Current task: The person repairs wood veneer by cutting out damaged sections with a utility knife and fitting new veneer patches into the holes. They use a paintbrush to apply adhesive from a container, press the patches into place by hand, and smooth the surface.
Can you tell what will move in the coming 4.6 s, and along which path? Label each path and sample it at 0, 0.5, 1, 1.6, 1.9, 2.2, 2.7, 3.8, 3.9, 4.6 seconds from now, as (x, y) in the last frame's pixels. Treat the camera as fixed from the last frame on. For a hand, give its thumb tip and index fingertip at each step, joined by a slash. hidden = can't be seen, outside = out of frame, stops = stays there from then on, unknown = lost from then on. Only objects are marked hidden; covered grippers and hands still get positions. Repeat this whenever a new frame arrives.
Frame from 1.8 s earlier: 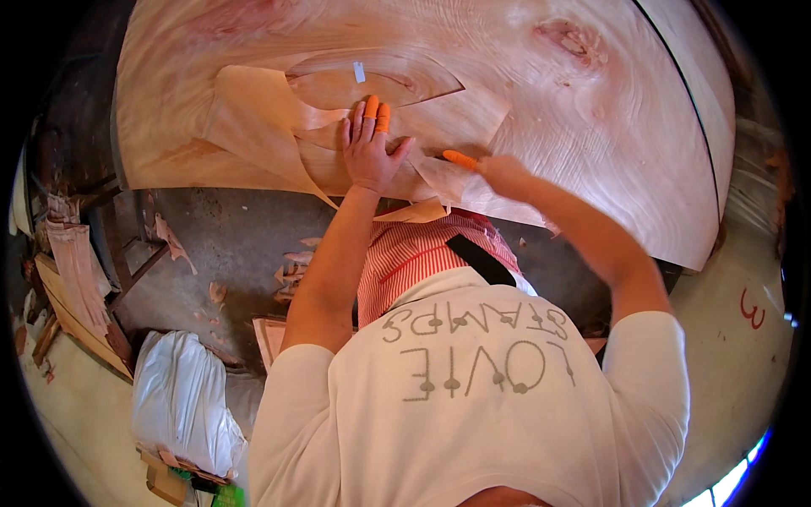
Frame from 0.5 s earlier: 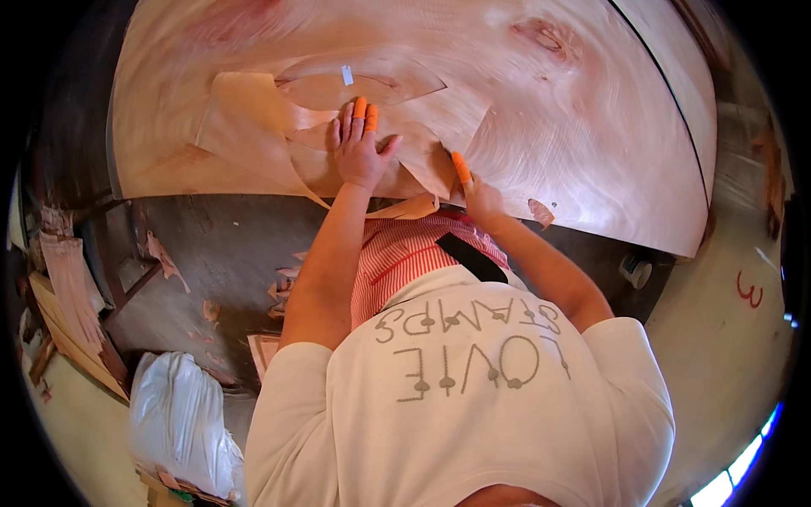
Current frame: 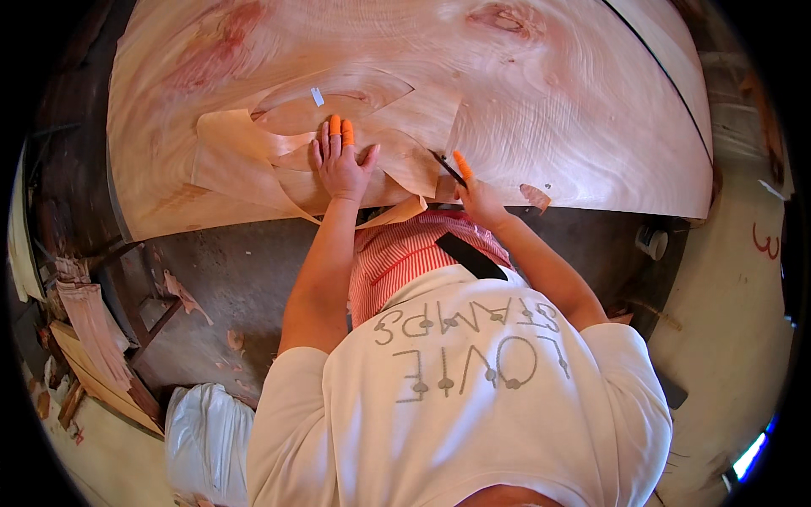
black utility knife: (450, 170) (456, 147) (438, 152) (437, 148) (432, 151) (430, 150) (423, 153) (452, 145) (461, 145) hidden
veneer offcut with oval cutouts: (323, 155) (327, 156) (316, 157) (322, 161) (320, 163) (324, 161) (318, 162) outside stops
left hand: (375, 145)/(348, 124) (375, 145)/(349, 123) (370, 149)/(347, 126) (278, 128)/(237, 137) (242, 160)/(206, 188) (244, 171)/(212, 203) (212, 169)/(206, 170) (410, 196)/(404, 156) stops
right hand: (462, 185)/(457, 172) (440, 143)/(443, 144) (431, 129)/(429, 148) (430, 132)/(430, 151) (425, 134)/(428, 154) (424, 135)/(426, 152) (416, 137)/(418, 153) (448, 137)/(434, 143) (463, 138)/(450, 143) unknown

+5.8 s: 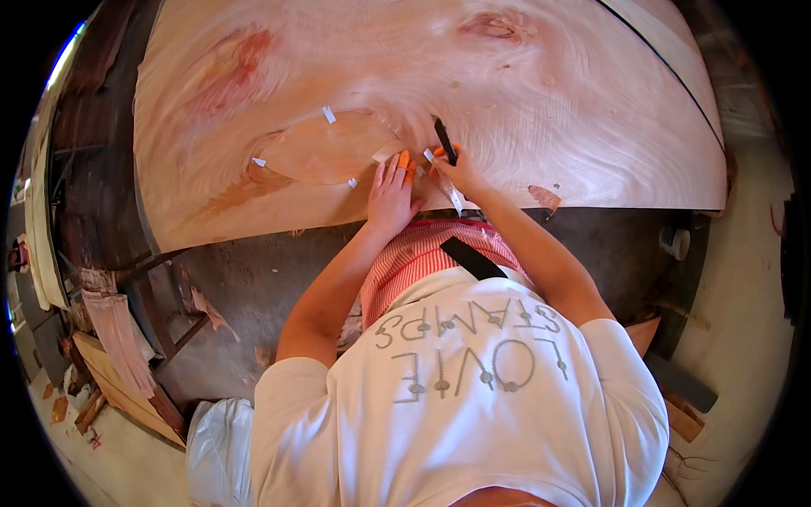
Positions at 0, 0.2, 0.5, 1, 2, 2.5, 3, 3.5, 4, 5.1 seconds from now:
black utility knife: (445, 142) (435, 143) (443, 146) (459, 160) (407, 144) (393, 146) (428, 136) (443, 125) (425, 155) (531, 128)
white tape strip: (445, 184) (436, 185) (444, 187) (463, 172) (361, 162) (363, 166) (379, 149) (423, 146) (389, 177) (382, 202)
left hand: (420, 201)/(412, 164) (423, 197)/(412, 162) (428, 194)/(424, 160) (426, 203)/(429, 168) (388, 189)/(372, 161) (389, 186)/(374, 158) (393, 172)/(384, 153) (405, 171)/(401, 154) (411, 219)/(397, 187) (304, 177)/(277, 170)
right hand: (433, 162)/(438, 155) (428, 159)/(436, 153) (434, 165)/(443, 160) (463, 177)/(464, 179) (396, 158)/(401, 162) (394, 163)/(400, 161) (414, 146)/(416, 154) (446, 143)/(446, 142) (419, 172)/(415, 165) (533, 141)/(533, 122)

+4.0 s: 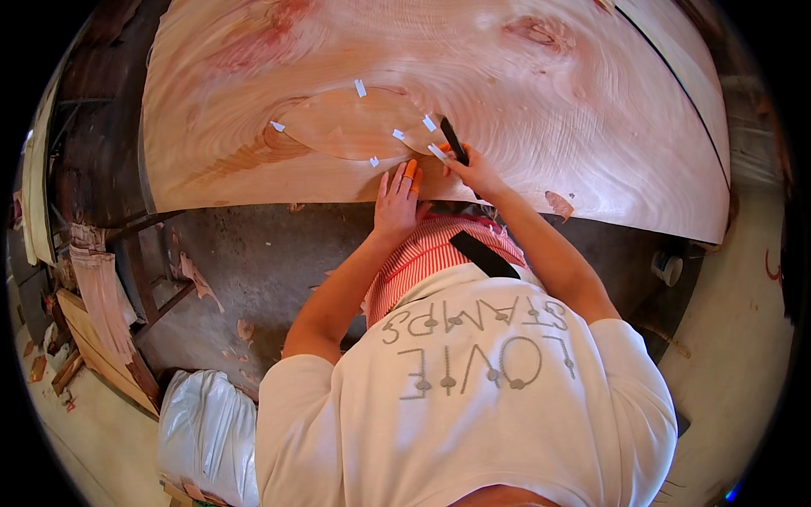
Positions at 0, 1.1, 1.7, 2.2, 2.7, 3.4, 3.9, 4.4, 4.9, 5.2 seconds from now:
black utility knife: (455, 143) (558, 137) (530, 202) (589, 149) (595, 179) (583, 38) outside outside (501, 114) (472, 191)
veneer offcut with oval cutouts: outside outside outside outside outside outside outside outside (479, 40) (443, 97)
large knotted veneer sheet: (418, 82) (418, 82) (420, 80) (415, 78) (420, 85) (445, 74) (471, 92) stops
white tape strip: (440, 156) (427, 180) (427, 180) hidden hidden hidden hidden hidden hidden hidden
left hand: (429, 206)/(420, 171) (325, 146)/(298, 134) (265, 210)/(241, 198) (370, 116)/(340, 90) (380, 161)/(351, 128) (378, 61)/(350, 43) (379, 64)/(354, 46) (386, 59)/(359, 41) (425, 67)/(436, 77) (390, 74)/(395, 75)
right hand: (446, 160)/(442, 152) (558, 149)/(561, 131) (541, 214)/(552, 188) (589, 161)/(600, 143) (594, 189)/(608, 172) (576, 40)/(576, 30) outside outside (496, 123)/(496, 107) (489, 199)/(482, 164)

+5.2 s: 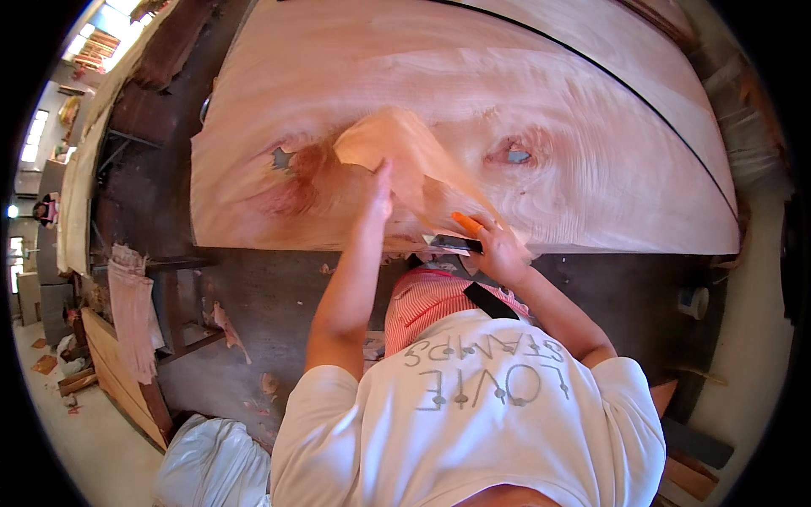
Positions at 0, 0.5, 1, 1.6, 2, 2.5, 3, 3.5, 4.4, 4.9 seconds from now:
black utility knife: (456, 243) (529, 256) (531, 120) (546, 84) (573, 107) (556, 199) (554, 197) (512, 177) (548, 171) (493, 150)
veneer offcut with oval cutouts: (418, 171) (368, 226) (457, 142) (460, 109) (492, 66) (472, 145) (462, 137) (448, 139) stops
left hand: (389, 157)/(395, 157) (330, 247)/(332, 228) (415, 75)/(398, 58) (380, 96)/(383, 90) (360, 69)/(362, 61) (458, 175)/(452, 163) (504, 176)/(502, 152) (471, 155)/(465, 137) (482, 162)/(471, 141) (483, 161)/(471, 138)
right hand: (472, 249)/(461, 220) (519, 269)/(522, 236) (508, 128)/(505, 137) (530, 74)/(527, 83) (557, 100)/(560, 109) (544, 204)/(546, 211) (543, 200)/(545, 204) (519, 189)/(516, 179) (573, 161)/(547, 165) (523, 145)/(499, 146)

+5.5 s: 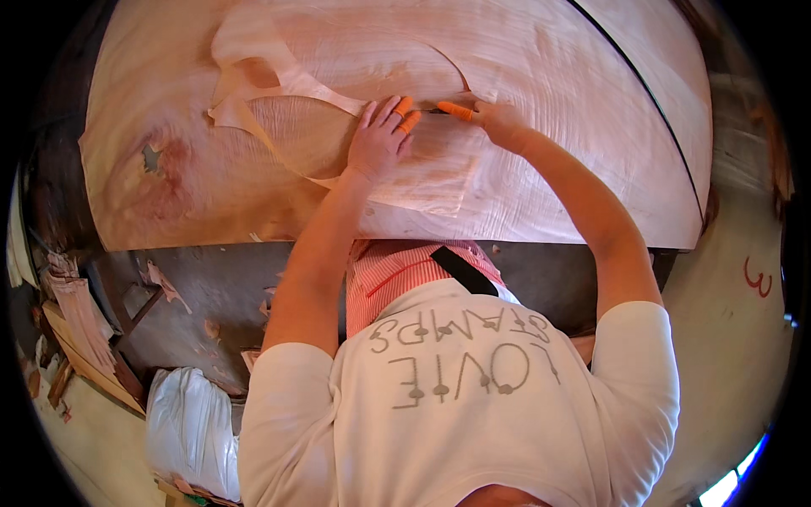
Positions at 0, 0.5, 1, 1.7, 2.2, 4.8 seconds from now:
black utility knife: (444, 110) (476, 181) (489, 113) (468, 150) (470, 150) hidden
veneer offcut with oval cutouts: (348, 112) (348, 112) (352, 114) (351, 118) (348, 81) outside
left hand: (405, 134)/(408, 109) (405, 137)/(415, 116) (405, 134)/(411, 106) (375, 204)/(378, 157) (333, 65)/(329, 72) (427, 171)/(431, 132)
right hand: (485, 119)/(454, 111) (479, 196)/(480, 184) (475, 125)/(483, 119) (463, 132)/(453, 136) (467, 130)/(458, 142) unknown

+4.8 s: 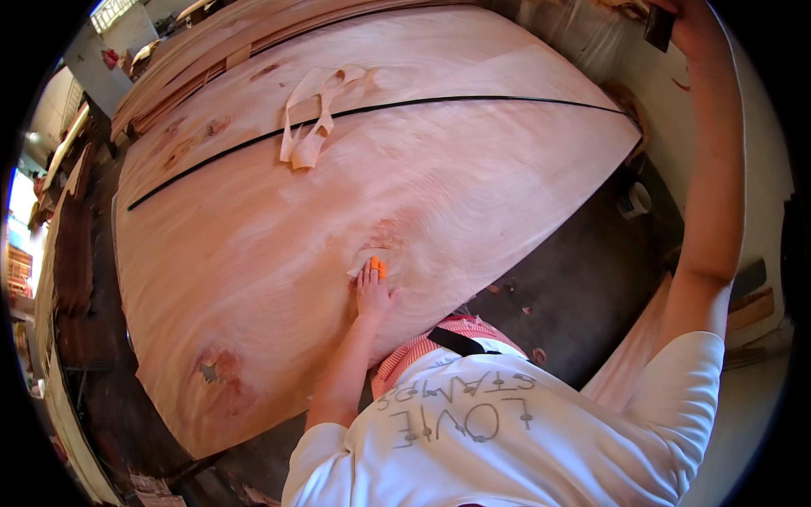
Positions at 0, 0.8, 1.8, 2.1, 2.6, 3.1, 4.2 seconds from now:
black utility knife: (660, 23) hidden (407, 241) (416, 248) (536, 233) (665, 41) (600, 50)
short white tape strip: hidden hidden (402, 253) (406, 256) (414, 265) stops
left hand: (398, 289)/(381, 263) (399, 290)/(384, 262) (412, 281)/(397, 256) (416, 282)/(402, 257) (448, 323)/(447, 302) (427, 24)/outside unknown

